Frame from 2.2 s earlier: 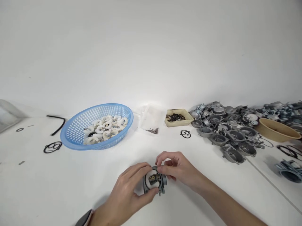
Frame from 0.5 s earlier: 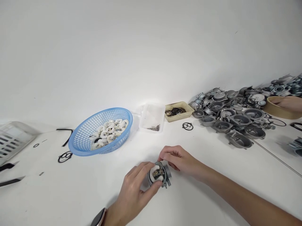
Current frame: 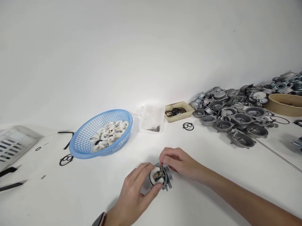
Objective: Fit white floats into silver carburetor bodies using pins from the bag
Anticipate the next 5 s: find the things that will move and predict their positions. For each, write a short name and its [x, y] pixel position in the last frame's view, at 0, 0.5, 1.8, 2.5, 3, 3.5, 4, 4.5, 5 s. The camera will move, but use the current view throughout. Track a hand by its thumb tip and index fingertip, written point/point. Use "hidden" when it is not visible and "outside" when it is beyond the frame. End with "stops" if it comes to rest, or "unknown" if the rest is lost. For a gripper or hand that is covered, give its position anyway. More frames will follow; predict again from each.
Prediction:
left hand: [158, 182]/[157, 169] [157, 182]/[157, 169] [159, 187]/[156, 166] [159, 187]/[155, 167] stops
right hand: [159, 157]/[162, 168] [159, 158]/[162, 169] [162, 149]/[160, 150] [161, 156]/[157, 158] [162, 167]/[156, 161] [169, 184]/[153, 166] [168, 183]/[154, 173] [168, 182]/[153, 168] [167, 179]/[153, 168]

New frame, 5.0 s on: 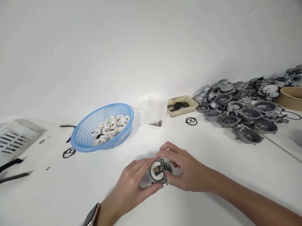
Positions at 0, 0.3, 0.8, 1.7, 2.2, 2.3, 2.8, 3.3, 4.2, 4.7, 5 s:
right hand: [168, 174]/[154, 162] [171, 179]/[156, 169] [170, 177]/[155, 167] [169, 173]/[154, 163] [169, 173]/[155, 164] [169, 175]/[154, 164] [170, 176]/[156, 170] stops

